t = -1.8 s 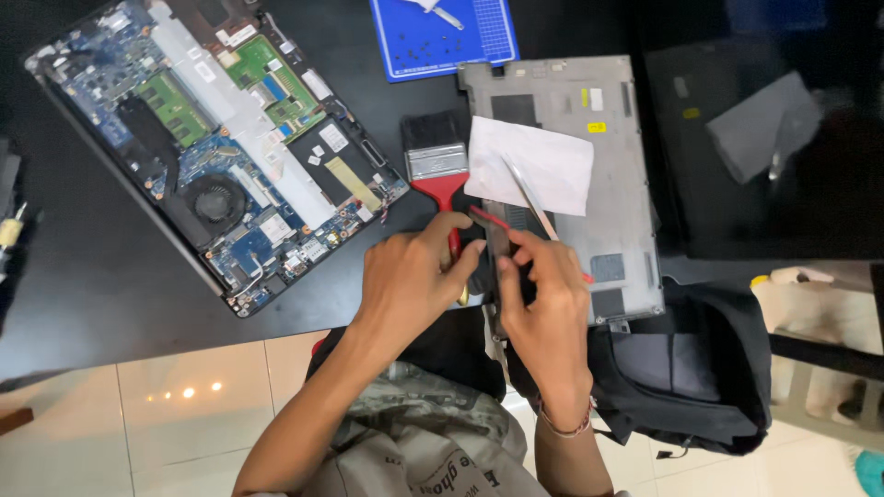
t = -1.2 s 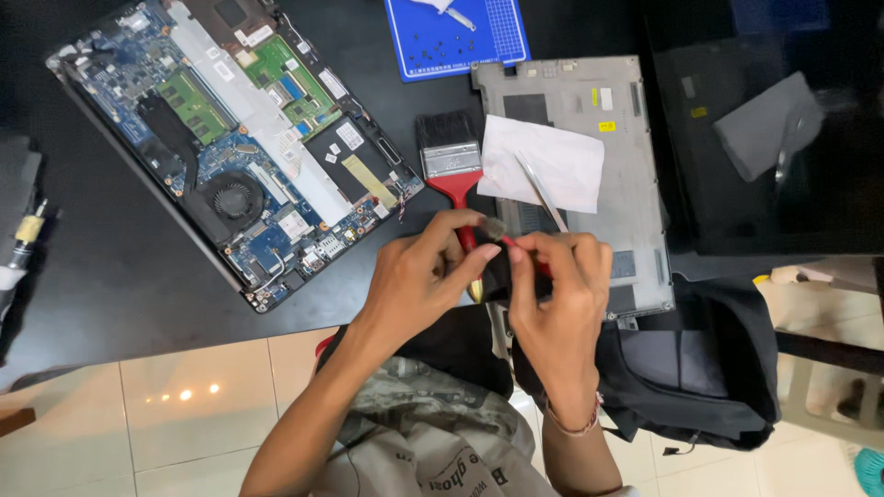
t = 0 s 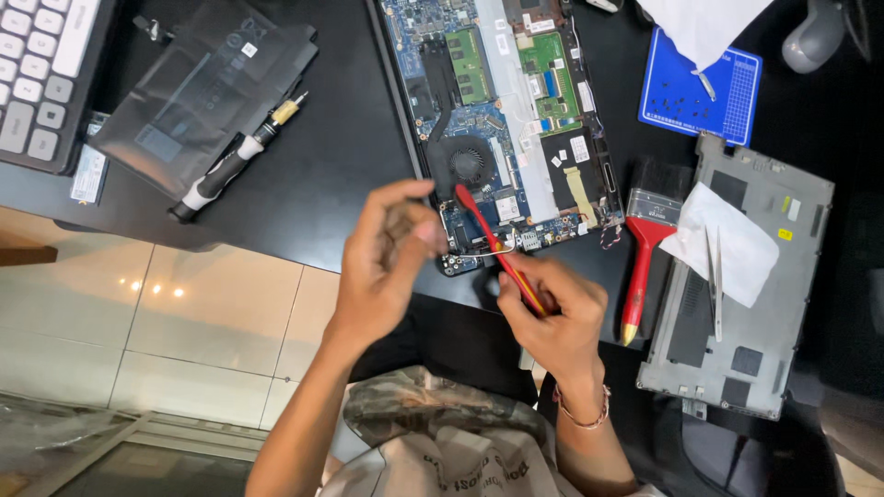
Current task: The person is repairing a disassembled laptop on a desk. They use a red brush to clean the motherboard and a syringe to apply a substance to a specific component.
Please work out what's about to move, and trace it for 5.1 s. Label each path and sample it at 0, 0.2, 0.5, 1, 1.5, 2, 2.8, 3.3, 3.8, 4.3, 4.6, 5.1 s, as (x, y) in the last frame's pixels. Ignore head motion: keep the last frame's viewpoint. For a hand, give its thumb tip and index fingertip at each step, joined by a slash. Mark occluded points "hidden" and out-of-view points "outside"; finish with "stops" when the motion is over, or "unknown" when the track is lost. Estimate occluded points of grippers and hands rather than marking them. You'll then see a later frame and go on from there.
red toothbrush: (499, 251) (493, 251) (516, 240) (506, 238) (515, 219) (497, 208) (481, 107) (489, 63) (498, 8) (474, 9) outside outside
left hand: (427, 229)/(430, 187) (422, 215)/(421, 180) (442, 216)/(440, 175) (447, 208)/(458, 185) (450, 200)/(453, 199) (452, 106)/(462, 105) outside outside (407, 2)/outside outside (394, 22)/outside (391, 2)/outside
right hand: (508, 276)/(507, 262) (506, 275)/(502, 261) (524, 266)/(524, 248) (518, 262)/(516, 246) (521, 247)/(522, 223) (502, 238)/(503, 215) (484, 139)/(476, 111) (503, 106)/(487, 67) (511, 52)/(498, 19) (490, 45)/(472, 11) outside outside

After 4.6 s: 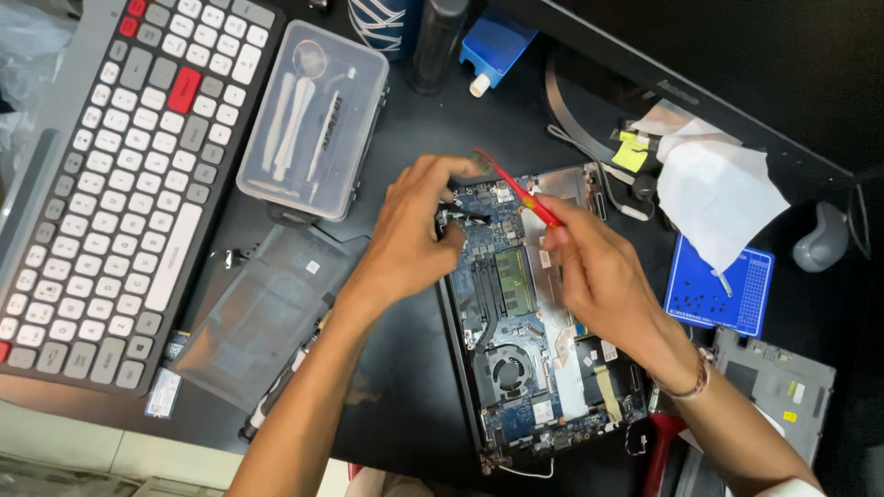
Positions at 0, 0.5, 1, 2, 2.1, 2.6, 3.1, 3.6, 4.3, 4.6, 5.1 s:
red toothbrush: (530, 203) (485, 186) (478, 176) (511, 155) (502, 159) (488, 186) (480, 189) (485, 187) (476, 191) (476, 191) (482, 188)
left hand: (450, 237)/(477, 177) (449, 221)/(470, 173) (441, 197)/(463, 180) (433, 194)/(456, 169) (435, 193)/(451, 159) (451, 229)/(460, 178) (452, 231)/(458, 185) (447, 224)/(457, 186) (445, 222)/(457, 193) (451, 238)/(457, 195) (448, 236)/(458, 198)
right hand: (563, 234)/(540, 205) (491, 210)/(487, 200) (491, 192)/(484, 185) (512, 212)/(511, 196) (505, 226)/(511, 203) (481, 261)/(499, 230) (476, 265)/(495, 234) (475, 260)/(495, 228) (469, 262)/(487, 235) stops

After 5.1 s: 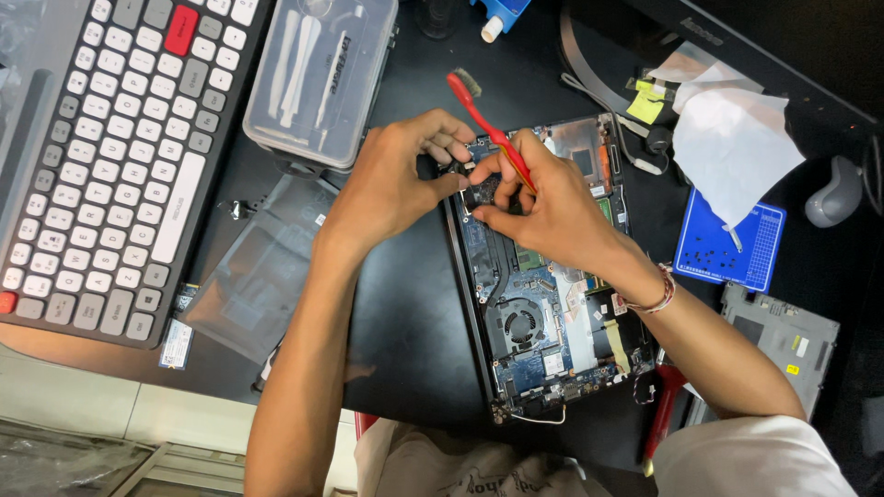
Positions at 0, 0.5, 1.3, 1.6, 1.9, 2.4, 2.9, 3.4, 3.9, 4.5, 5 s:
red toothbrush: (497, 137) (494, 140) (487, 132) (484, 124) (481, 129) (504, 124) (500, 131) (507, 151) (605, 218) (721, 414) (681, 416)
left hand: (461, 189)/(472, 148) (461, 190)/(469, 146) (462, 197)/(471, 147) (461, 198)/(476, 145) (462, 199)/(471, 143) (467, 203)/(475, 144) (466, 203)/(476, 145) (463, 192)/(478, 147) (555, 284)/(542, 302) (707, 458)/(729, 465) (696, 451)/(705, 438)
right hand: (481, 214)/(504, 182) (480, 216)/(504, 187) (475, 213)/(498, 179) (477, 213)/(496, 176) (477, 213)/(493, 177) (490, 210)/(509, 173) (489, 207)/(506, 177) (494, 222)/(524, 202) (581, 285)/(601, 279) (717, 466)/(706, 451) (663, 488)/(680, 424)

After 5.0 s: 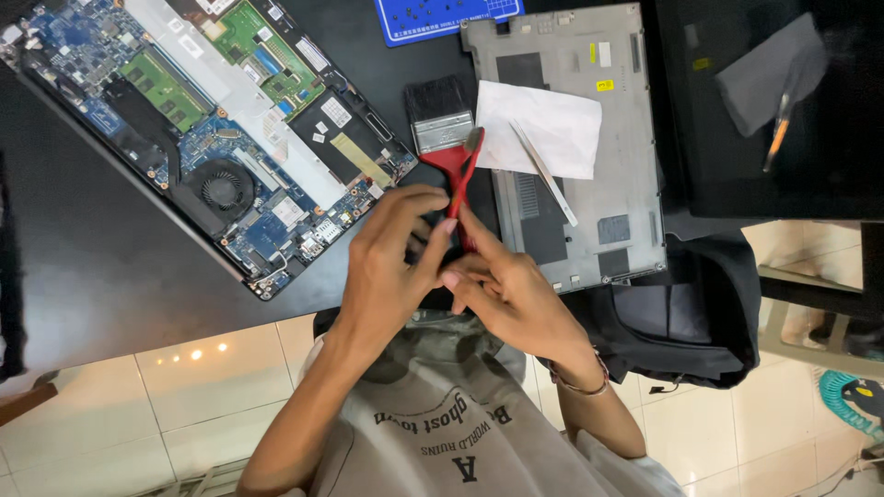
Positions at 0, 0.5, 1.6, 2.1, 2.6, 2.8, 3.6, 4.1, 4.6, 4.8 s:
red toothbrush: (457, 197) (431, 218) stops
black and white precision screwdriver: (7, 297) (7, 297) outside (121, 297) (213, 288) (273, 278) (489, 166) (517, 124) stops
left hand: (448, 220)/(447, 201) (400, 254)/(395, 243) outside (65, 353)/(36, 342) (109, 290)/(96, 263) (206, 252)/(183, 207) (446, 147)/(457, 89) outside (405, 0)/outside outside
right hand: (450, 277)/(449, 206) (443, 235)/(425, 249) (154, 318)/(147, 299) (102, 305)/(88, 254) (174, 286)/(143, 245) (233, 266)/(193, 224) (500, 169)/(484, 130) (534, 107)/(519, 83) (526, 109)/(512, 92) (527, 113)/(520, 87)

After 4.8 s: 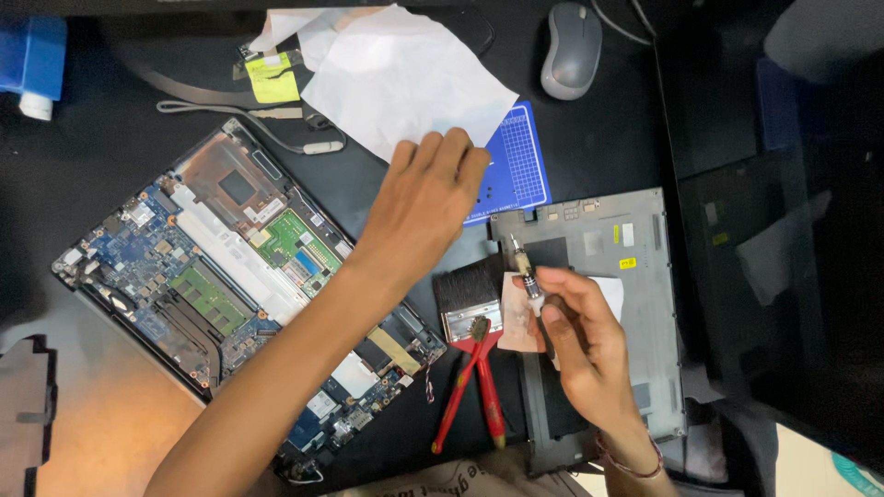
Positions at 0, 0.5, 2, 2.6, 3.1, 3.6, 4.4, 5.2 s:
black and white precision screwdriver: (536, 298) (516, 321) (393, 392) (398, 396) (402, 400) (430, 377) (402, 417) (394, 426)
small silver metal bracket: hidden (469, 233) (322, 350) (324, 358) (332, 368) (330, 357) (348, 410) (344, 419)
left hand: (449, 171)/(467, 172) (458, 238)/(453, 251) (330, 358)/(328, 359) (332, 364)/(341, 364) (343, 367)/(341, 367) (337, 363)/(341, 366) (335, 378)/(311, 331) (339, 395)/(317, 347)
right hand: (551, 311)/(543, 276) (530, 334)/(522, 297) (398, 408)/(406, 349) (398, 414)/(416, 355) (400, 410)/(417, 363) (431, 387)/(446, 349) (422, 427)/(410, 386) (412, 439)/(404, 397)

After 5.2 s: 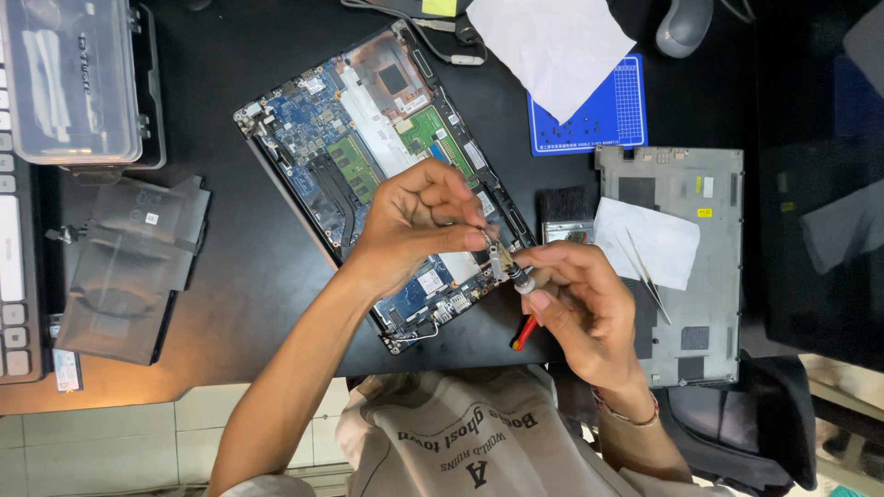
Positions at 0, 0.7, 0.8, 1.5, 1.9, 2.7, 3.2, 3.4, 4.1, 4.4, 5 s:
black and white precision screwdriver: (524, 282) (525, 280) (525, 281) (524, 279) (527, 281) (531, 277) (527, 260) (524, 245) (492, 231) (459, 245) (358, 173)
small silver metal bracket: (495, 257) (496, 257) (496, 257) (495, 257) (497, 255) (503, 249) (500, 223) (487, 208) (430, 234) (306, 186) (256, 147)
left hand: (485, 244)/(472, 200) (487, 244)/(473, 202) (488, 245)/(476, 203) (487, 240)/(473, 201) (487, 233)/(476, 205) (484, 230)/(487, 193) (502, 247)/(498, 217) (474, 233)/(480, 207) (421, 255)/(420, 225) (307, 212)/(297, 167) (277, 168)/(252, 130)
right hand: (538, 294)/(537, 256) (536, 294)/(543, 251) (535, 295)/(543, 253) (533, 293)/(545, 250) (537, 294)/(551, 251) (540, 290)/(555, 247) (531, 272)/(554, 235) (529, 252)/(549, 227) (504, 234)/(488, 221) (462, 255)/(444, 236) (357, 188)/(325, 176)

